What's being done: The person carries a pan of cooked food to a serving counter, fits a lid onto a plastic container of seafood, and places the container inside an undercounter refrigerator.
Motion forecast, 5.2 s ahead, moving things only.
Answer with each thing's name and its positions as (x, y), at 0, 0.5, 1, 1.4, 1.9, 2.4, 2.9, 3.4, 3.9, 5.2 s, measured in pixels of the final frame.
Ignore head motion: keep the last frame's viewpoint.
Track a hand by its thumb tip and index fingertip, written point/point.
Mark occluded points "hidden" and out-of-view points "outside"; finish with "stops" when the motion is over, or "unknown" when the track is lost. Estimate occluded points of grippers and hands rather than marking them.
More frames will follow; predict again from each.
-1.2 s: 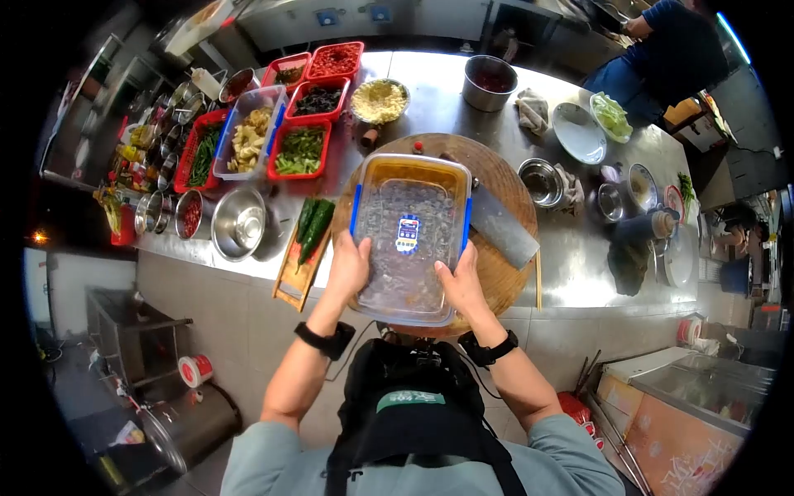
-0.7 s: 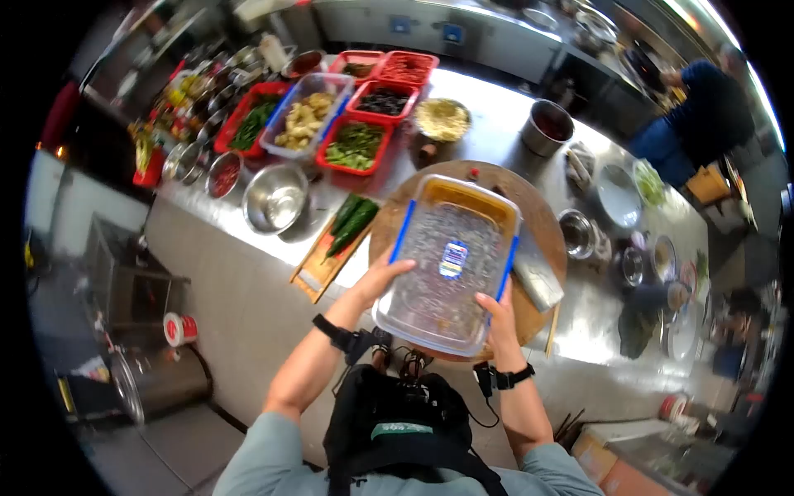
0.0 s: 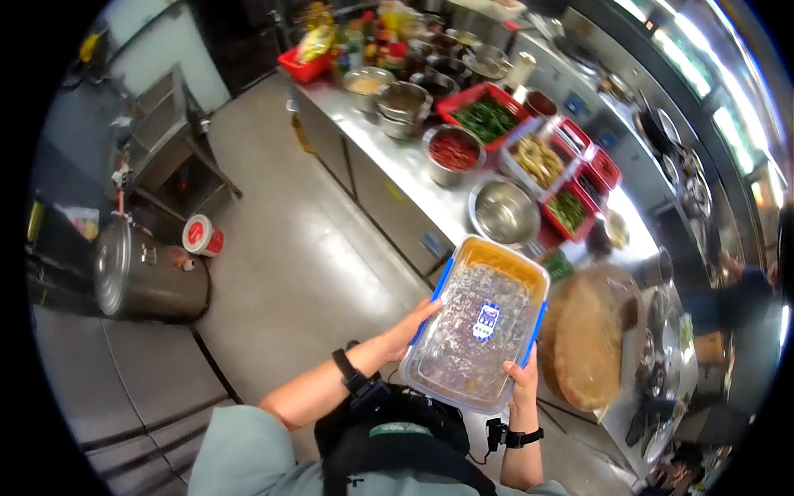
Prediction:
clear plastic seafood container with blue-clipped lid: (479, 325) (300, 214) (253, 152) (248, 145) hidden hidden hidden (253, 162) (251, 155) hidden
stainless steel refrigerator door: (391, 218) (391, 218) (391, 218) (391, 218) (383, 208) (379, 198) (335, 220) (293, 190) (293, 190) (168, 236)
left hand: (442, 301)/(455, 299) (264, 204)/(282, 212) unknown
right hand: (506, 365)/(523, 330) (323, 228)/(345, 202) (264, 160)/(285, 148) (252, 151)/(276, 148) (334, 159)/(344, 148) (336, 154)/(342, 152) (261, 221)/(280, 219) (230, 180)/(249, 190) (229, 176)/(247, 183) (80, 234)/(96, 263)

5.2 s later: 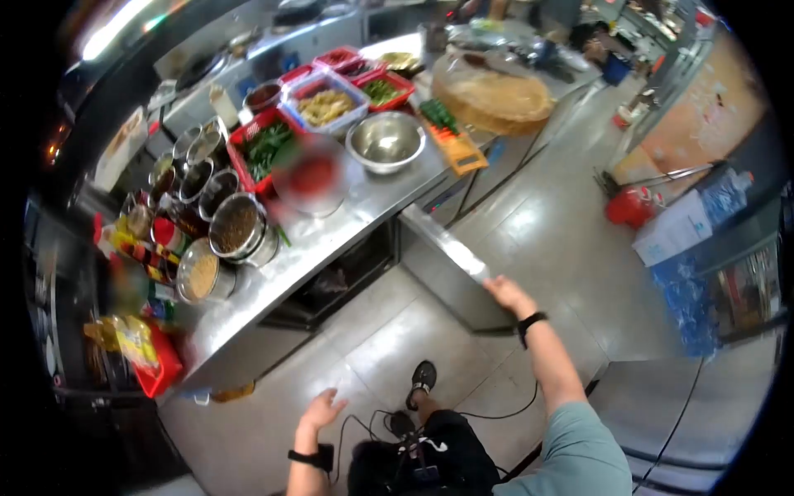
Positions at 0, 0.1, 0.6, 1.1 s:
stainless steel refrigerator door: (453, 273) (439, 289) (351, 280) (351, 280)
left hand: (348, 401)/(336, 388) (351, 423)/(337, 406) (402, 446)/(389, 425) (571, 293)/(560, 274)
right hand: (485, 281)/(494, 282) (473, 329)/(484, 316) (540, 448)/(551, 441) (630, 312)/(627, 303)

